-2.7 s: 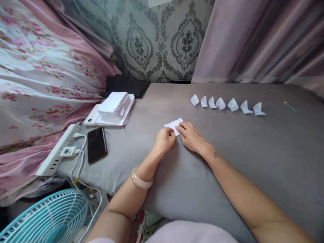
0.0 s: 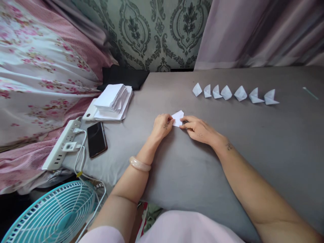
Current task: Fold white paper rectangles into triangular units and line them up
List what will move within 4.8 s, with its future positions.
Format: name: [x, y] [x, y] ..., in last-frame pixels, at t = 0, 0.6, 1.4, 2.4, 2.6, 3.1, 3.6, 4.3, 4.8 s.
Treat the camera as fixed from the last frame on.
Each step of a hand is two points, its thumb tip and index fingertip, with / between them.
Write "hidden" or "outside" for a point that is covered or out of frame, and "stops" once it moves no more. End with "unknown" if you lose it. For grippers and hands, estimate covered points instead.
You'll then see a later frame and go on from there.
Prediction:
left hand: [173, 120]/[172, 121] [174, 125]/[175, 125] [165, 122]/[167, 122] [168, 122]/[169, 122] [168, 123]/[170, 120] [169, 123]/[172, 122] [169, 123]/[173, 124] [173, 132]/[174, 130] [172, 125]/[170, 130]
right hand: [187, 128]/[179, 129] [186, 127]/[178, 129] [182, 131]/[177, 131] [176, 125]/[176, 114] [176, 125]/[175, 115] [176, 126]/[176, 119] [176, 126]/[177, 123] [176, 129]/[172, 122] [181, 124]/[180, 123]

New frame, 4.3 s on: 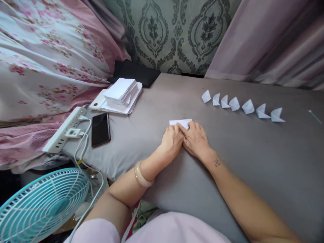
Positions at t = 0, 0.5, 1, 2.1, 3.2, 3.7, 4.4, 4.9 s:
left hand: [178, 134]/[179, 133] [177, 127]/[174, 132] [173, 123]/[172, 123] [179, 125]/[177, 126] [176, 124]/[174, 128] [176, 124]/[173, 128] [180, 130]/[184, 128] [175, 135]/[176, 136]
right hand: [182, 132]/[178, 124] [187, 128]/[185, 127] [189, 124]/[189, 115] [195, 124]/[191, 125] [192, 124]/[194, 128] [192, 124]/[194, 127] [202, 121]/[198, 119] [182, 134]/[179, 126]

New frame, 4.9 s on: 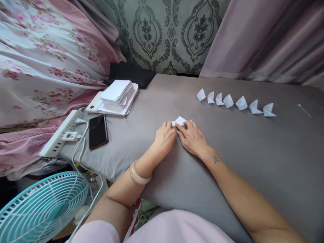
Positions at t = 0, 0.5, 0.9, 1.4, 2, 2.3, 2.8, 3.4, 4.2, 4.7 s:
white folded paper: [180, 122] [180, 121] [182, 121] [188, 122] [191, 118] [188, 123] [187, 122] [187, 125] [190, 127] [194, 128]
left hand: [172, 133]/[173, 134] [173, 128]/[177, 126] [180, 127]/[178, 127] [185, 126]/[182, 123] [187, 114]/[188, 118] [187, 118]/[188, 121] [186, 116]/[182, 117] [188, 117]/[186, 117] [191, 121]/[191, 120] [195, 126]/[196, 121]
right hand: [179, 132]/[176, 124] [178, 131]/[177, 126] [184, 129]/[183, 125] [192, 126]/[188, 119] [196, 118]/[194, 115] [193, 120]/[191, 119] [193, 118]/[192, 118] [194, 119]/[190, 119] [195, 121]/[194, 119] [199, 120]/[197, 119]

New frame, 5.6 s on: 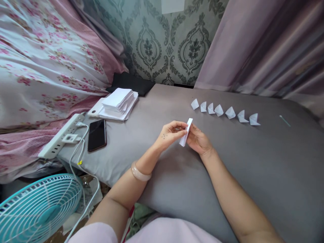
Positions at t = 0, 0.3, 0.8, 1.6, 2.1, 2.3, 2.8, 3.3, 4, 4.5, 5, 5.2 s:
white folded paper: [186, 132] [185, 132] [182, 130] [182, 130] [182, 131] [180, 132] [179, 133] [181, 134] stops
left hand: [189, 132]/[188, 127] [188, 133]/[186, 127] [180, 130]/[181, 125] [182, 129]/[179, 126] [181, 127]/[180, 126] [181, 124]/[179, 125] [181, 124]/[180, 125] [183, 125]/[181, 126] [183, 125]/[182, 124] [183, 125]/[183, 125] [180, 123]/[180, 124] [181, 123]/[180, 124]
right hand: [190, 125]/[188, 125] [189, 124]/[186, 126] [185, 125]/[185, 123] [184, 126]/[186, 121] [183, 126]/[183, 122] [182, 126]/[180, 122] [181, 126]/[180, 124] [182, 124]/[181, 125] [182, 124]/[181, 126] [183, 125]/[181, 128] [178, 128]/[178, 125] [177, 129]/[177, 129]

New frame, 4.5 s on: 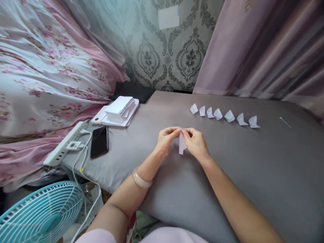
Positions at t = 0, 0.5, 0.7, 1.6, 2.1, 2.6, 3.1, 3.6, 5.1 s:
white folded paper: [182, 142] [182, 140] [181, 140] [179, 140] [176, 141] [175, 141] [177, 139] [179, 143] [185, 132]
right hand: [182, 129]/[180, 132] [177, 132]/[177, 129] [175, 133]/[177, 134] [178, 130]/[178, 127] [178, 132]/[175, 128] [182, 136]/[174, 129] [181, 128]/[178, 131] [179, 131]/[178, 134] [182, 134]/[183, 134]

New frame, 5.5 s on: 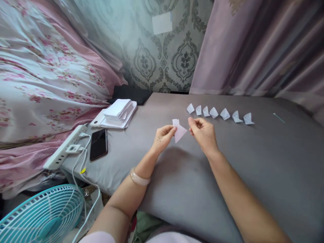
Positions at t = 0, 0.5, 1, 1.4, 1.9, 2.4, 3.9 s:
white folded paper: [179, 131] [177, 130] [175, 132] [175, 132] [176, 133] [178, 136] [176, 139]
left hand: [179, 128]/[180, 130] [178, 127]/[179, 123] [176, 127]/[177, 122] [176, 127]/[177, 123] [177, 127]/[177, 123] [180, 129]/[181, 124] [175, 126]/[174, 127]
right hand: [188, 118]/[188, 126] [180, 127]/[179, 127] [180, 128]/[175, 122] [178, 128]/[177, 122] [178, 128]/[176, 123] [179, 126]/[179, 126] [174, 129]/[175, 127]

